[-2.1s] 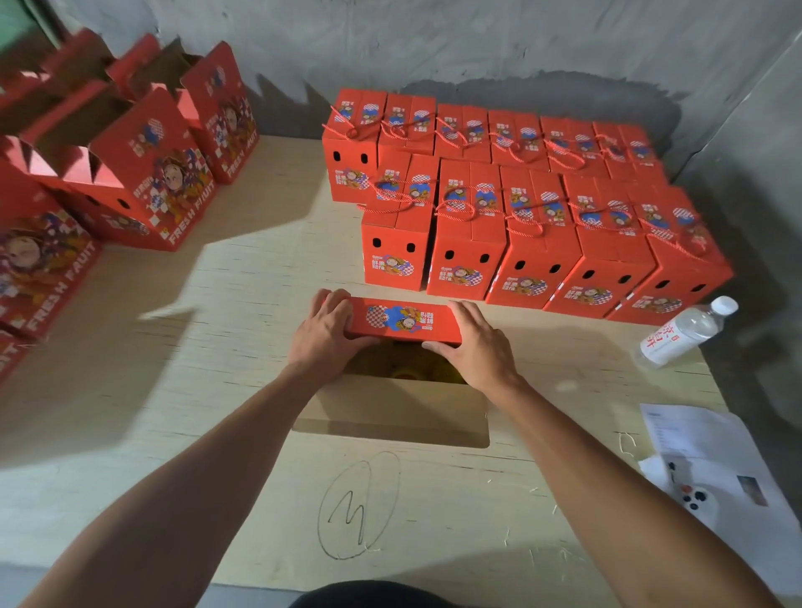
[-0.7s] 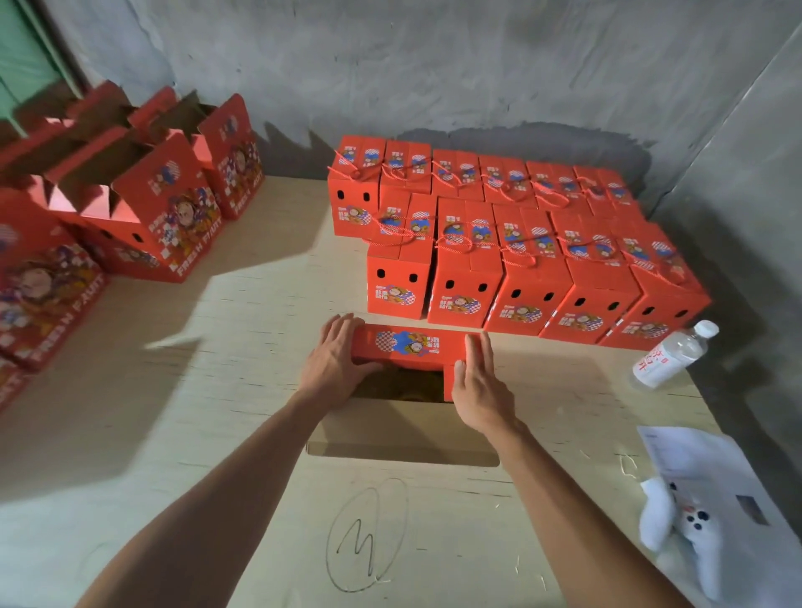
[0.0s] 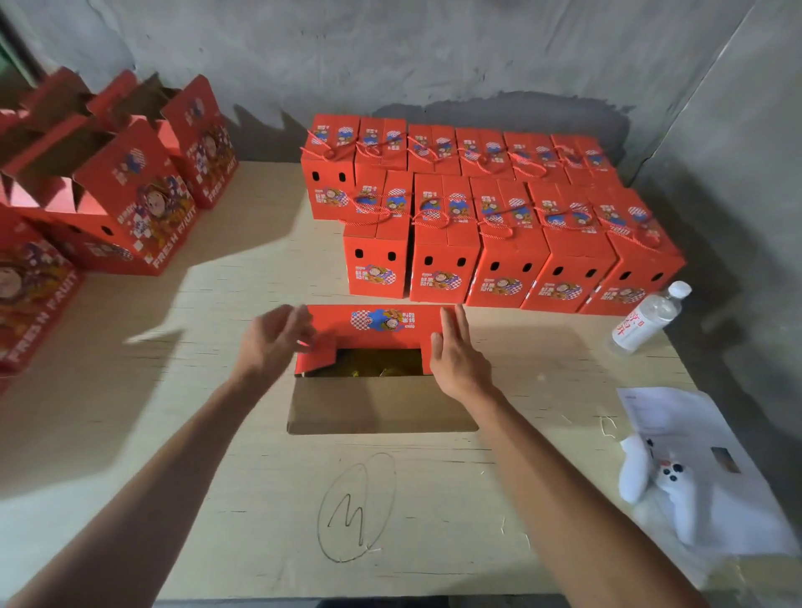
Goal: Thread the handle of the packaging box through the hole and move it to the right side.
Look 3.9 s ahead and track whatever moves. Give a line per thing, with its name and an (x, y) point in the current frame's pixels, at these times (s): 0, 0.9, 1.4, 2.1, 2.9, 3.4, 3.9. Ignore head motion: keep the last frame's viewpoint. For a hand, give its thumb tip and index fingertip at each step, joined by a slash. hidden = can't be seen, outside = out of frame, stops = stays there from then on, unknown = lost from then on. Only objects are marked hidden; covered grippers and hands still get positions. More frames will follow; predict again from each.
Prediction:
left hand: (308, 313)/(311, 329) (268, 391)/(325, 357) (330, 340)/(310, 319) (353, 333)/(348, 335) (361, 330)/(353, 332) (368, 328)/(353, 299) (374, 332)/(370, 304)
right hand: (436, 334)/(446, 308) (472, 365)/(449, 348) (444, 331)/(458, 343) (422, 330)/(425, 331) (417, 333)/(410, 317) (417, 331)/(418, 303) (396, 335)/(406, 304)

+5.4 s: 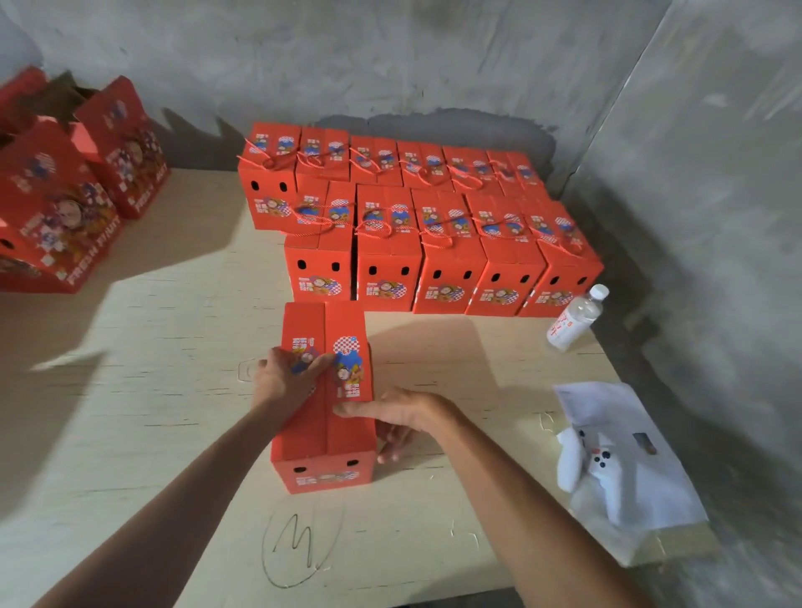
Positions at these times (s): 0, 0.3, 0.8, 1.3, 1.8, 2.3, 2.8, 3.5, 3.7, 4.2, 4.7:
red fruit gift box with rope handles: (325, 399) (328, 400) (329, 399) (330, 392) (325, 393) (323, 396) (329, 410) (307, 414) (272, 409) (170, 298) (226, 232)
left hand: (332, 357)/(298, 361) (324, 337)/(296, 355) (318, 298)/(305, 329) (330, 415)/(286, 379) (266, 413)/(270, 404) (193, 362)/(208, 349) (314, 370)/(339, 322) (291, 384)/(232, 340) (261, 372)/(184, 323) (150, 294)/(112, 259) (204, 226)/(184, 205)
right hand: (333, 416)/(367, 438) (325, 383)/(356, 394) (343, 298)/(352, 331) (345, 399)/(361, 406) (388, 372)/(381, 386) (436, 342)/(423, 335) (331, 342)/(337, 382) (232, 310)/(246, 350) (169, 252)/(193, 311) (93, 192)/(93, 226) (179, 146)/(167, 159)

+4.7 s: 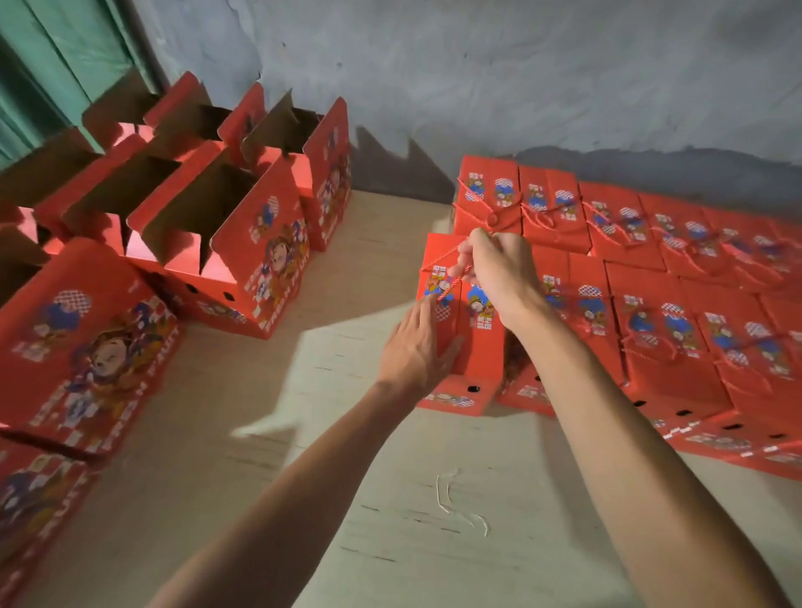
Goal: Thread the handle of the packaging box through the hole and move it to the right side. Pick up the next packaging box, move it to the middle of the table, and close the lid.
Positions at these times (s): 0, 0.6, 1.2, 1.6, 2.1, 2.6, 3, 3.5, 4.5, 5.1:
red fruit gift box with rope handles: (461, 323) (490, 315) (477, 313) stops
red fruit gift box with rope handles: (228, 244) (228, 244) (228, 244) (241, 255) (251, 251) (296, 322) (412, 490) (626, 606) (649, 602) (610, 572)
left hand: (461, 334)/(434, 297) (489, 319)/(469, 292) (353, 262)/(347, 240) (183, 220)/(175, 202) (166, 224)/(173, 222) (172, 302)/(176, 326) (307, 557)/outside outside (675, 592)/(659, 549) (641, 552)/(627, 533)
right hand: (473, 243)/(458, 262) (510, 247)/(492, 252) (336, 225)/(354, 238) (212, 204)/(243, 226) (263, 236)/(282, 227) (341, 322)/(337, 329) (537, 581)/outside outside outside outside

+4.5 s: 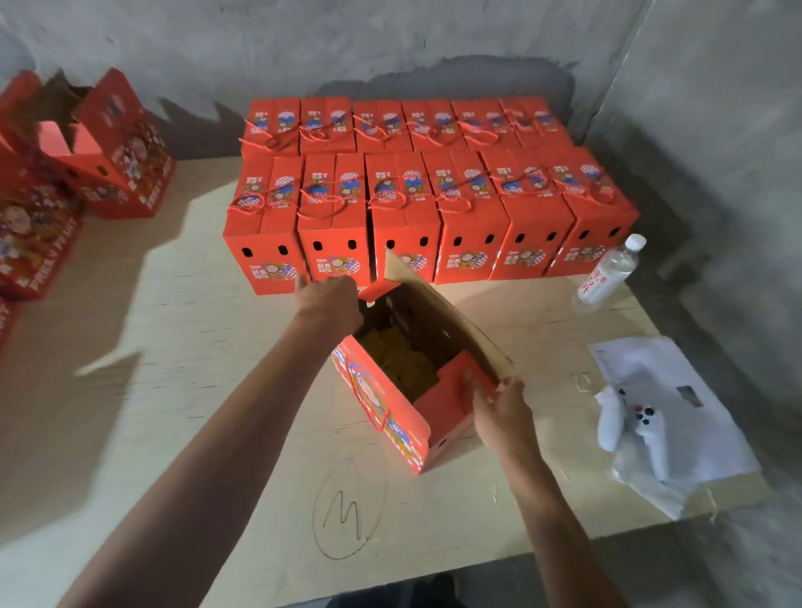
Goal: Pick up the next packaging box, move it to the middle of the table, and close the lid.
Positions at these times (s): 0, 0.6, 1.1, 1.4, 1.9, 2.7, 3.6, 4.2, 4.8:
red fruit gift box with rope handles: (414, 370) (398, 367) (376, 376) (365, 375) (373, 373) (375, 380) stops
left hand: (346, 316)/(343, 299) (342, 310)/(343, 307) (284, 370)/(283, 356) (375, 366)/(379, 338) (311, 358)/(274, 324) (288, 360)/(245, 330) (302, 360)/(262, 323) (338, 367)/(301, 339) (330, 364)/(275, 343)
right hand: (467, 374)/(494, 385) (465, 372)/(480, 390) (424, 324)/(442, 339) (387, 317)/(393, 343) (425, 324)/(452, 295) (455, 335)/(493, 312) (410, 347)/(448, 306) (397, 364)/(426, 318) (421, 353)/(469, 362)

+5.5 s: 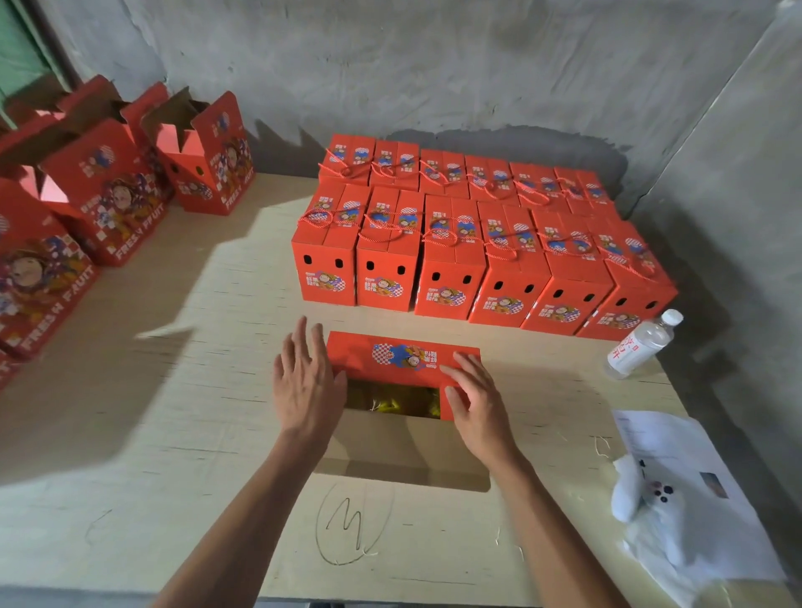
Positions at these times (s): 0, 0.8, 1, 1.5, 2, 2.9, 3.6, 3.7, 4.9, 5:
red fruit gift box with rope handles: (399, 404) (400, 400) (401, 399) (403, 397) (402, 395) (402, 393) (397, 390) (396, 389) (306, 414) (299, 413)
left hand: (343, 374)/(314, 331) (309, 399)/(343, 380) (331, 438)/(344, 385) (366, 360)/(338, 337) (381, 368)/(373, 369) (384, 361)/(373, 369) (392, 367)/(393, 336) (394, 365)/(397, 335) (292, 368)/(300, 404) (281, 372)/(283, 400)
right hand: (451, 387)/(446, 365) (495, 421)/(461, 396) (481, 440)/(461, 399) (464, 382)/(484, 353) (457, 375)/(456, 370) (452, 369)/(451, 372) (447, 370)/(445, 345) (447, 368)/(446, 345) (351, 369)/(356, 382) (344, 361)/(347, 388)

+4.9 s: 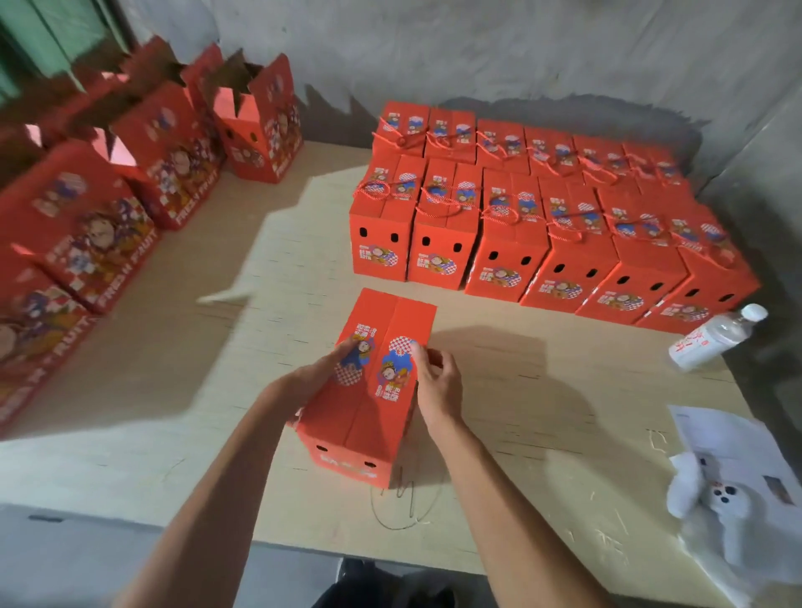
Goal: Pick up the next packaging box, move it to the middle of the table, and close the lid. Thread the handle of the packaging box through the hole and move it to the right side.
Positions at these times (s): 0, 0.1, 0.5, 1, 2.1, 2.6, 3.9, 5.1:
red fruit gift box with rope handles: (370, 386) (365, 385) (367, 385) (362, 387) (274, 186) (332, 135) (353, 142) (353, 142)
red fruit gift box with rope handles: (257, 119) (257, 119) (257, 119) (257, 119) (257, 119) (257, 119) (257, 119) (259, 187)
left hand: (359, 341)/(363, 376) (349, 344)/(347, 371) (352, 335)/(334, 345) (345, 293)/(356, 304) (270, 152)/(254, 122) (335, 120)/(312, 99) (258, 80)/(253, 64) (186, 170)/(190, 179)
right hand: (415, 345)/(418, 358) (408, 337)/(411, 363) (415, 332)/(412, 364) (358, 266)/(354, 306) (254, 67)/(253, 85) (312, 47)/(308, 58) (257, 58)/(275, 74) (271, 175)/(277, 199)

